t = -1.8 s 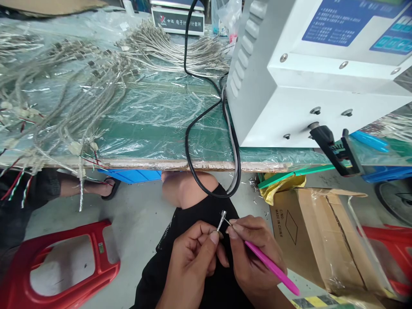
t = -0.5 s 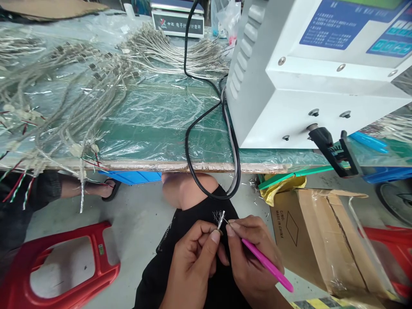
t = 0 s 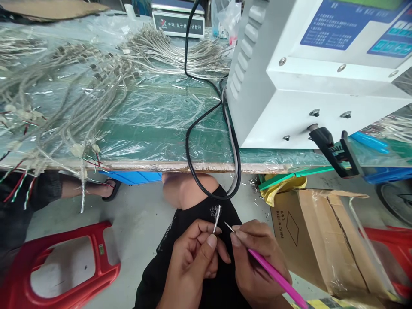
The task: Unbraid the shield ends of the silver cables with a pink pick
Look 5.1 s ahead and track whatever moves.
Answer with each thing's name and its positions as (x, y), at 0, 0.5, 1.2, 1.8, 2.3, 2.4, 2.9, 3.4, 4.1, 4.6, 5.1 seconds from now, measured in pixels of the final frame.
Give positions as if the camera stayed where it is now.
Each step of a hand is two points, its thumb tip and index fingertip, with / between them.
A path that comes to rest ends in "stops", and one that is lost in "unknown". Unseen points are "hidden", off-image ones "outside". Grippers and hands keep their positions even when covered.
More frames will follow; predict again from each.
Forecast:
pink pick: (270, 270) (260, 265) (258, 266) (258, 278) (257, 277) (256, 277) (256, 268) (280, 223) (259, 278) (256, 277) (260, 268)
left hand: (218, 232)/(221, 237) (221, 235)/(224, 227) (220, 234)/(221, 227) (219, 234)/(223, 229) (219, 235)/(223, 229) (220, 236)/(223, 229) (222, 234)/(227, 228) (215, 235)/(222, 235) (219, 235)/(221, 233) stops
right hand: (237, 235)/(236, 239) (232, 232)/(229, 237) (230, 233)/(228, 237) (230, 235)/(224, 244) (226, 235)/(220, 245) (226, 235)/(220, 244) (229, 231)/(222, 234) (257, 209)/(253, 209) (230, 239)/(222, 250) (229, 239)/(222, 251) (234, 234)/(226, 243)

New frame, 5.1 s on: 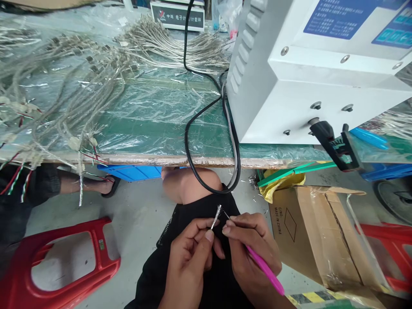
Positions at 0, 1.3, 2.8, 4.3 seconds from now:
pink pick: (258, 260) (257, 257) (259, 268) (261, 270)
left hand: (214, 226)/(220, 225) (219, 236)/(223, 232) (222, 228)/(223, 230) (220, 229)/(222, 229)
right hand: (232, 228)/(225, 236) (231, 228)/(224, 231) (231, 232)/(224, 243) (231, 234)/(226, 249)

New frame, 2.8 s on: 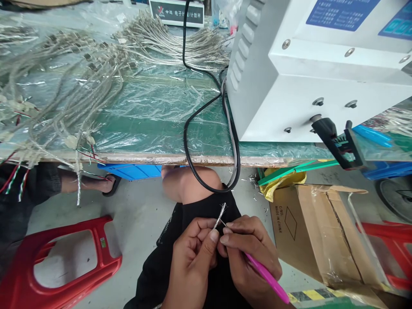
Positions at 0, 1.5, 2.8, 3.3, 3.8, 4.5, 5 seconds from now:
pink pick: (259, 268) (260, 270) (280, 258) (262, 277) (262, 276) (263, 262) (277, 253)
silver braided cable: (216, 223) (216, 224) (219, 224) (218, 227) (218, 227) (221, 231) (217, 228)
left hand: (221, 227)/(222, 229) (219, 228)/(221, 229) (217, 227)/(225, 230) (222, 236)/(226, 228) (224, 235)/(226, 227) (224, 237)/(228, 235) (217, 235)/(224, 233)
right hand: (230, 231)/(223, 243) (230, 234)/(224, 248) (247, 223)/(243, 233) (233, 239)/(227, 255) (233, 239)/(226, 256) (236, 228)/(228, 239) (246, 221)/(242, 229)

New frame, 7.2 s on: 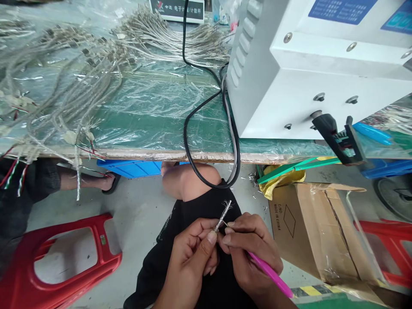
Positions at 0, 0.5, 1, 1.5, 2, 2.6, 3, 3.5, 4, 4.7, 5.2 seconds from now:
pink pick: (263, 266) (274, 218) (262, 253) (266, 265) (264, 258) (269, 233) (267, 234) (275, 236) (278, 238) (277, 244) (274, 242)
silver braided cable: (218, 225) (219, 229) (217, 230) (221, 234) (225, 224) (230, 222) (227, 223) (232, 226) (232, 233) (235, 231) (238, 226)
left hand: (219, 229)/(224, 229) (215, 232)/(225, 235) (213, 233)/(210, 238) (213, 240)/(210, 246) (218, 233)/(211, 237) (218, 230)/(230, 222) (219, 229)/(232, 216) (221, 228)/(230, 217) (216, 228)/(221, 218) (230, 214)/(232, 227) (245, 224)/(238, 231)
right hand: (231, 231)/(225, 243) (248, 203)/(245, 207) (243, 224)/(234, 221) (228, 230)/(226, 249) (227, 224)/(225, 238) (234, 210)/(235, 229) (234, 212)/(231, 228) (250, 225)/(243, 234) (250, 224)/(249, 238) (251, 220)/(242, 239) (248, 216)/(239, 230)

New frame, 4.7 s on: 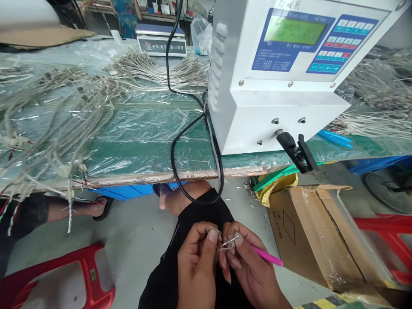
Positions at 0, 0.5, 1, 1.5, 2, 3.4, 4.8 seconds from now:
pink pick: (261, 253) (259, 252) (255, 248) (254, 253) (258, 250) (257, 261) (272, 247)
silver braided cable: (223, 245) (226, 240) (214, 235) (219, 244) (225, 240) (219, 244) (203, 225)
left hand: (216, 229)/(220, 241) (230, 237)/(226, 244) (218, 227)/(222, 237) (217, 226)/(222, 240) (224, 240)/(220, 231) (215, 243)/(222, 260) (199, 229)/(206, 240)
right hand: (236, 232)/(231, 252) (234, 228)/(228, 244) (243, 227)/(234, 246) (228, 231)/(218, 225) (232, 227)/(228, 239) (220, 241)/(222, 253) (246, 218)/(244, 227)

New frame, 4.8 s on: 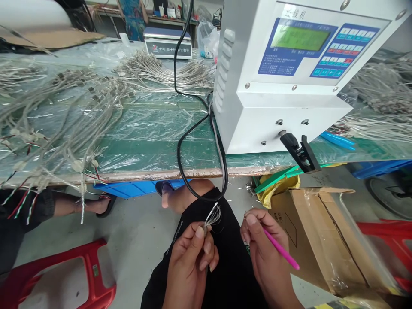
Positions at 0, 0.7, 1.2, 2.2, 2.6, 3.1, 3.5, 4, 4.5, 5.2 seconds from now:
pink pick: (275, 243) (252, 250) (260, 247) (292, 238) (292, 244) (268, 239) (278, 244) (265, 260) (278, 229) (273, 239)
silver braided cable: (209, 221) (220, 227) (222, 232) (189, 214) (211, 217) (220, 220) (215, 218) (219, 223) (215, 221) (221, 225)
left hand: (204, 224)/(211, 235) (216, 228)/(221, 247) (220, 234)/(219, 223) (183, 210)/(189, 223) (205, 213)/(209, 227) (214, 217)/(218, 231) (211, 214)/(214, 226) (214, 218)/(218, 230) (214, 217)/(214, 229) (220, 219)/(222, 232)
right hand: (250, 215)/(247, 224) (217, 255)/(218, 215) (224, 230)/(224, 240) (263, 211)/(262, 220) (258, 216)/(251, 213) (247, 213)/(249, 223) (249, 222)/(247, 208) (242, 232)/(237, 239) (253, 211)/(248, 215) (239, 227)/(242, 228)

